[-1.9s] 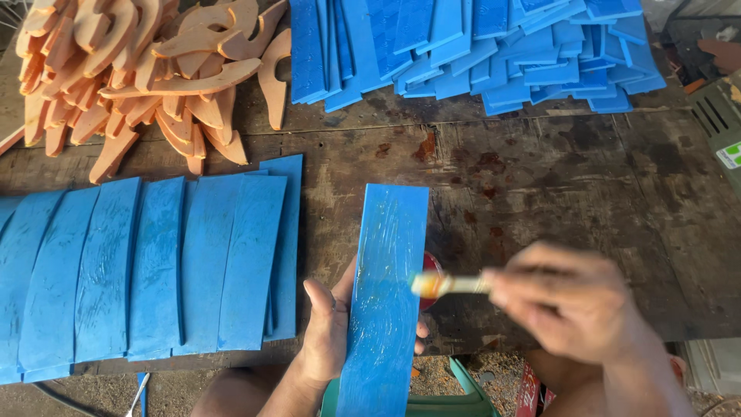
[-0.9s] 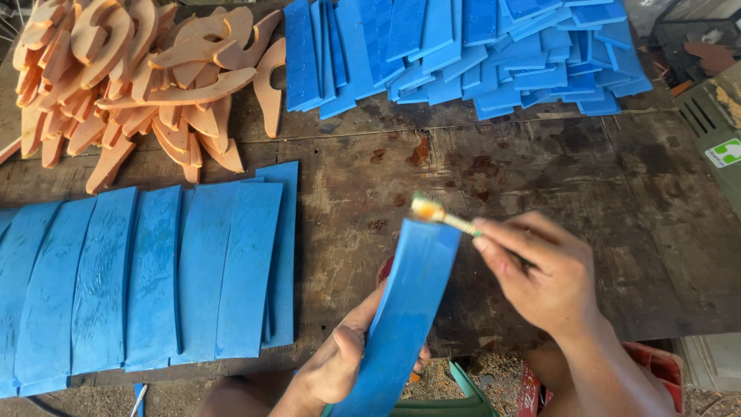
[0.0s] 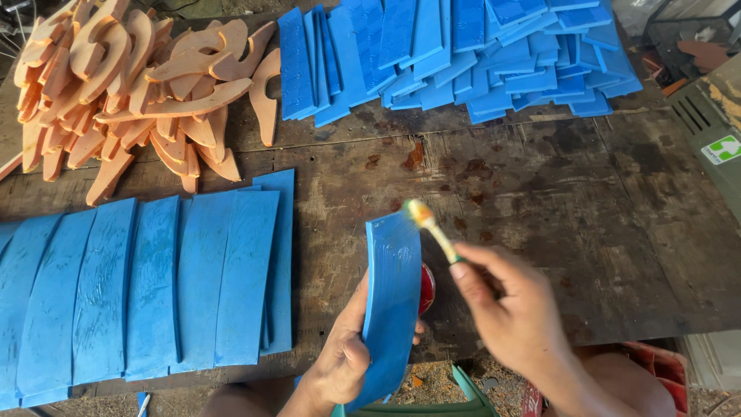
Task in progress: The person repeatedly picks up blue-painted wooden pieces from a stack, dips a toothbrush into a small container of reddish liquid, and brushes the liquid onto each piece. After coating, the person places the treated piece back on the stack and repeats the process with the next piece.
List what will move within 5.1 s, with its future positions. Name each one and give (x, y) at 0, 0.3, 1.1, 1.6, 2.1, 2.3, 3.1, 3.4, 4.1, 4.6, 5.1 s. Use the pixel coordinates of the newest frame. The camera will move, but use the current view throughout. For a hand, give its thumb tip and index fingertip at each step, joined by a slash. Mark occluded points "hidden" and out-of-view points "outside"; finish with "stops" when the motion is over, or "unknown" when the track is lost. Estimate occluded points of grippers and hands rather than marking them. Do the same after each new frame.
white and green toothbrush: (449, 253) (458, 271) (440, 281) (425, 318) (458, 309) (446, 314) (415, 304) (434, 301) (490, 229) (468, 220) (516, 210)
flat blue rectangular strip: (391, 310) (387, 316) (390, 320) (376, 318) (369, 315) (367, 314) (372, 316) (368, 307) (439, 348) (381, 295) (180, 248)
left hand: (348, 335)/(387, 259) (313, 336)/(387, 264) (295, 306)/(399, 261) (285, 301)/(382, 252) (271, 290)/(361, 246) (269, 287)/(363, 243) (282, 287)/(368, 243) (284, 285)/(373, 250) (335, 284)/(436, 309) (363, 369)/(316, 279) (168, 328)/(118, 247)
right hand: (456, 278)/(450, 254) (471, 289)/(457, 265) (454, 301)/(434, 283) (449, 320)/(425, 309) (470, 319)/(447, 299) (477, 320)/(448, 306) (436, 321)/(411, 304) (445, 322)/(424, 302) (495, 331)/(443, 240) (447, 281)/(443, 208) (486, 249)/(484, 191)

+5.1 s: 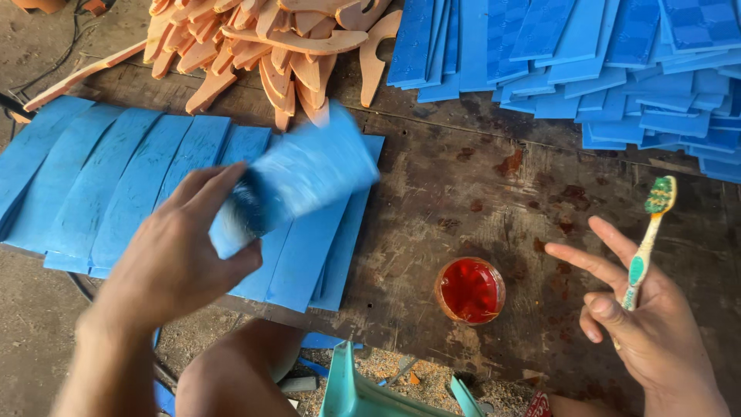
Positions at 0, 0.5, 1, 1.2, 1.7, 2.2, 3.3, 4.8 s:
white and green toothbrush: (643, 255) (640, 254) (654, 263) (656, 265) (653, 266) (653, 263) outside (497, 301)
flat blue rectangular strip: (289, 180) (287, 222) (283, 219) (273, 215) (276, 212) (270, 215) stops
flat blue rectangular strip: (413, 30) (413, 30) (413, 30) (413, 30) (413, 30) (419, 27) (546, 296) (370, 221)
left hand: (254, 252)/(235, 160) (255, 206)/(295, 178) (305, 240)/(264, 186) (288, 234)/(247, 185) (302, 227)/(264, 198) (440, 65)/(404, 38) (457, 338)/(469, 323) (340, 189)/(381, 196)
right hand: (595, 284)/(603, 223) (596, 282)/(598, 224) (610, 284)/(612, 228) (613, 288)/(614, 231) (608, 291)/(612, 236) (609, 286)/(611, 244) (651, 264)/(651, 261) (506, 323)/(509, 306)

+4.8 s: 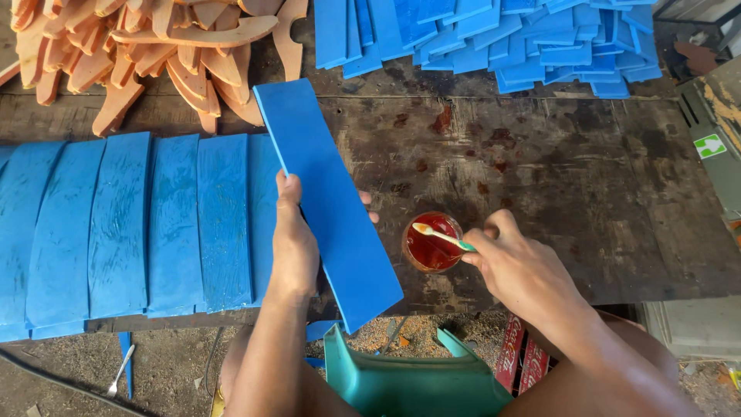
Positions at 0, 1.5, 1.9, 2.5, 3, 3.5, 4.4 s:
white and green toothbrush: (459, 243) (452, 296) (465, 311) (453, 228) (458, 243) (509, 211) (481, 233)
flat blue rectangular strip: (328, 203) (315, 184) (318, 189) (408, 192) (444, 198) (460, 202) (471, 234)
left hand: (292, 175)/(333, 174) (293, 176)/(314, 159) (292, 185)/(318, 178) (325, 188)/(394, 178) (349, 214)/(410, 189) (359, 226)/(416, 192) (377, 220)/(443, 205)
right hand: (470, 259)/(470, 245) (464, 307)/(465, 303) (488, 315)/(475, 320) (471, 239)/(458, 222) (475, 256)/(461, 244) (521, 225)/(512, 206) (502, 249)/(490, 225)

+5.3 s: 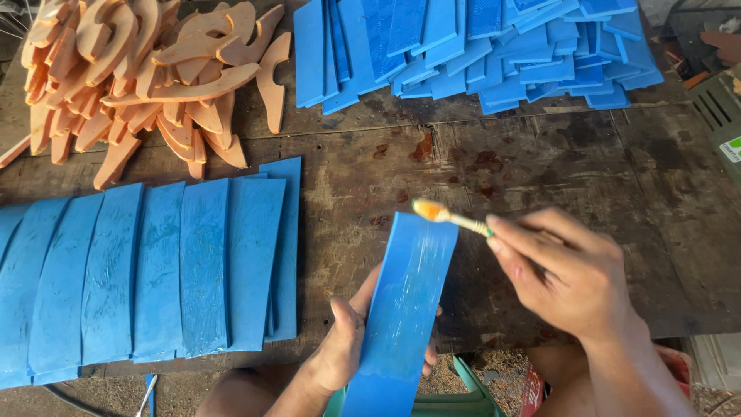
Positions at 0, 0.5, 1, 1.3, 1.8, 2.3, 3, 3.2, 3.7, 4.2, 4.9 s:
white and green toothbrush: (480, 228) (440, 282) (466, 240) (473, 253) (463, 273) (472, 243) (470, 253) (500, 241) (470, 291) (451, 316) (424, 329)
flat blue rectangular strip: (402, 319) (387, 321) (401, 321) (412, 314) (405, 307) (410, 307) (400, 315) (394, 313) (388, 314) (390, 312) (378, 315)
left hand: (329, 302)/(406, 252) (318, 310)/(386, 244) (330, 305)/(401, 251) (376, 286)/(432, 284) (376, 289)/(424, 269) (387, 290)/(428, 267) (356, 284)/(429, 295) (352, 274)/(431, 295) (345, 271)/(422, 291) (319, 274)/(404, 260) (291, 277)/(390, 255)
right hand: (497, 241)/(496, 218) (459, 297)/(440, 279) (480, 255)/(472, 232) (484, 271)/(477, 238) (472, 290)/(462, 255) (488, 276)/(481, 238) (488, 279)/(477, 246) (515, 254)/(512, 225) (492, 310)/(465, 283) (470, 331)/(447, 310) (448, 338)/(417, 321)

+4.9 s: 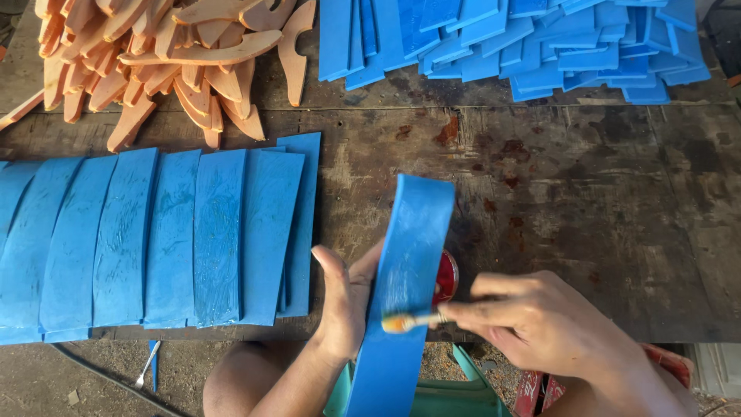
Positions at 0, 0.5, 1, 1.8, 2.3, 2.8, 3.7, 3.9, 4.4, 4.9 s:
white and green toothbrush: (446, 317) (488, 233) (565, 191) (448, 303) (493, 290) (439, 338) (463, 317) (463, 321) (572, 265) (535, 282)
flat blue rectangular strip: (401, 299) (347, 234) (452, 322) (318, 252) (315, 253) (322, 253) (332, 256) (337, 254) (343, 258) (345, 257)
left hand: (315, 253)/(414, 239) (247, 253)/(334, 198) (429, 305)/(450, 309) (286, 245)/(325, 200) (285, 248)/(325, 203) (291, 244)/(330, 201) (272, 215)/(339, 200) (280, 213)/(345, 202) (287, 215)/(350, 204) (289, 217)/(351, 204)
right hand: (470, 328)/(439, 308) (457, 291)/(458, 286) (511, 240)/(503, 221) (471, 326)/(460, 306) (510, 321)/(516, 293) (458, 352)/(450, 337) (481, 316)/(464, 315) (477, 321)/(466, 324) (594, 278)/(571, 263) (557, 289)/(545, 278)

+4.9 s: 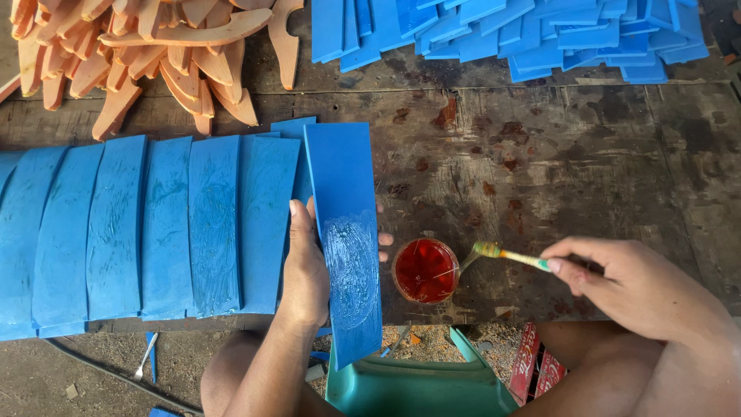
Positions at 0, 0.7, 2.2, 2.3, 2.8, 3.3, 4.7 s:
white and green toothbrush: (536, 263) (538, 240) (521, 227) (473, 248) (444, 290) (488, 262) (506, 249)
flat blue rectangular strip: (347, 243) (348, 243) (385, 268) (397, 278) (409, 284) (437, 293) (427, 284)
left hand: (290, 202)/(352, 189) (292, 204)/(359, 191) (313, 217)/(391, 205) (321, 226)/(402, 208) (330, 246)/(413, 215) (380, 290)/(439, 229) (353, 266)/(432, 227)
right hand: (558, 269)/(545, 260) (553, 258)/(543, 239) (538, 236)/(529, 214) (491, 266)/(477, 243) (466, 302)/(446, 283) (505, 279)/(490, 259) (522, 274)/(509, 248)

